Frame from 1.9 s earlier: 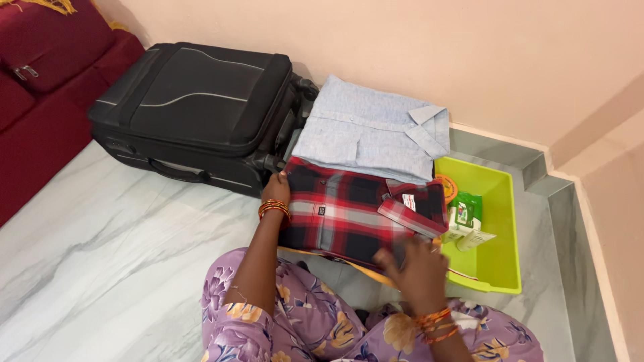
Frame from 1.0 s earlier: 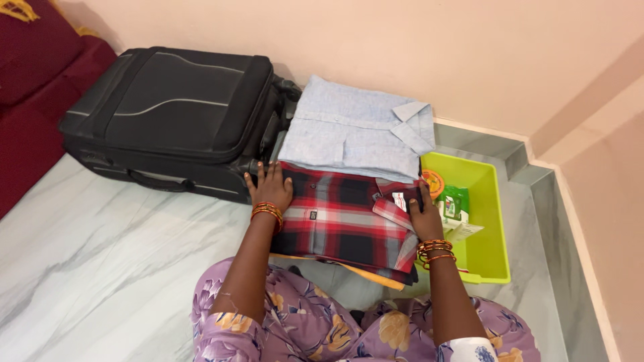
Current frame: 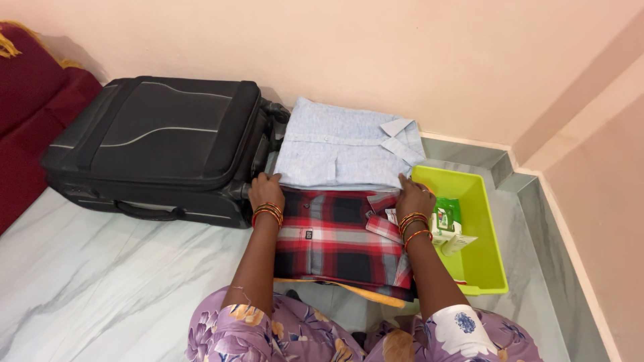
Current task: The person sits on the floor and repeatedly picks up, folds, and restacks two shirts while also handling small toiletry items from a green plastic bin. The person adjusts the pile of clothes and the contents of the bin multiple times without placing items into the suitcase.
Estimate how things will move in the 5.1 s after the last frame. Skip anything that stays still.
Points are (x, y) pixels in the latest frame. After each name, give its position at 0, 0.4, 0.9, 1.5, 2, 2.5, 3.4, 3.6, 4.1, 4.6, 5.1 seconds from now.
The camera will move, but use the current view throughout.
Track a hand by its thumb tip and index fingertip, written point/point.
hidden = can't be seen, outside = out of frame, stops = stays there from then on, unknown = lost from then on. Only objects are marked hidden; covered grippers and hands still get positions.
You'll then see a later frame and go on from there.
red and black plaid shirt: (340, 236) (340, 236) (340, 236) (340, 236) (340, 236) (340, 236) (344, 231) (339, 234) (340, 235) (336, 243) (322, 249)
left hand: (274, 185)/(280, 175) (273, 183)/(270, 173) (271, 174)/(272, 168) (266, 170)/(264, 168) (264, 177)/(265, 172) (297, 177)/(294, 161) (276, 229)/(248, 216) (260, 236)/(238, 233) (251, 235)/(248, 239) (260, 238)/(251, 223) (430, 197)/(427, 177)
right hand: (403, 191)/(400, 177) (399, 193)/(402, 179) (398, 193)/(402, 178) (401, 194)/(401, 177) (401, 196)/(402, 179) (391, 195)/(407, 173) (364, 264)/(376, 227) (363, 308)/(363, 268) (388, 296)/(375, 264) (389, 301)/(400, 256) (470, 198)/(460, 193)

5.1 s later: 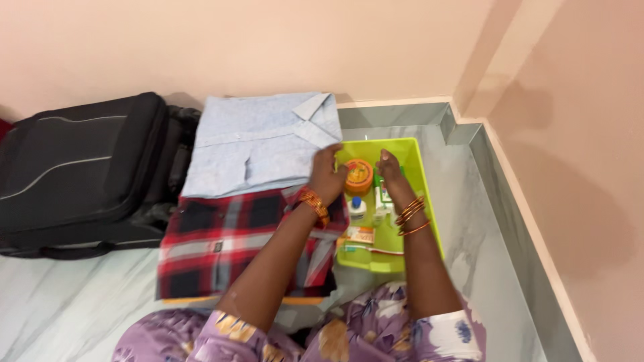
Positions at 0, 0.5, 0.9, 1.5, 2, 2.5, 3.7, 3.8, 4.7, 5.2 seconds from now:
left hand: (344, 166)/(338, 146) (362, 160)/(357, 164) (362, 162)/(358, 166) (367, 151)/(359, 152) (397, 172)/(389, 183) (396, 178)/(389, 189) (391, 203)/(390, 193) (390, 206)/(389, 193) (387, 191)/(382, 183) (234, 260)/(209, 238)
right hand: (385, 158)/(384, 153) (389, 161)/(380, 168) (386, 159)/(378, 168) (406, 151)/(397, 152) (406, 165)/(401, 180) (404, 166)/(398, 176) (420, 212)/(425, 200) (417, 208)/(421, 196) (412, 207)/(419, 185) (329, 274)/(343, 241)

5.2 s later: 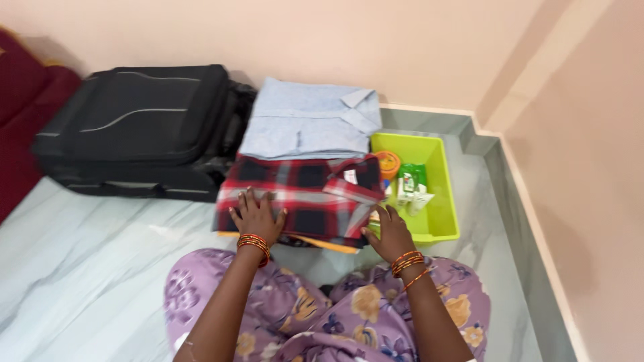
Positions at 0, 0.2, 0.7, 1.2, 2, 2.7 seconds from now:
left hand: (286, 209)/(267, 190) (269, 217)/(249, 198) (260, 230)/(240, 202) (284, 236)/(270, 209) (276, 257)/(256, 228) (269, 241)/(252, 208)
right hand: (364, 231)/(378, 205) (364, 238)/(381, 213) (364, 263)/(375, 232) (347, 246)/(387, 217) (338, 264)/(358, 223) (356, 247)/(358, 239)

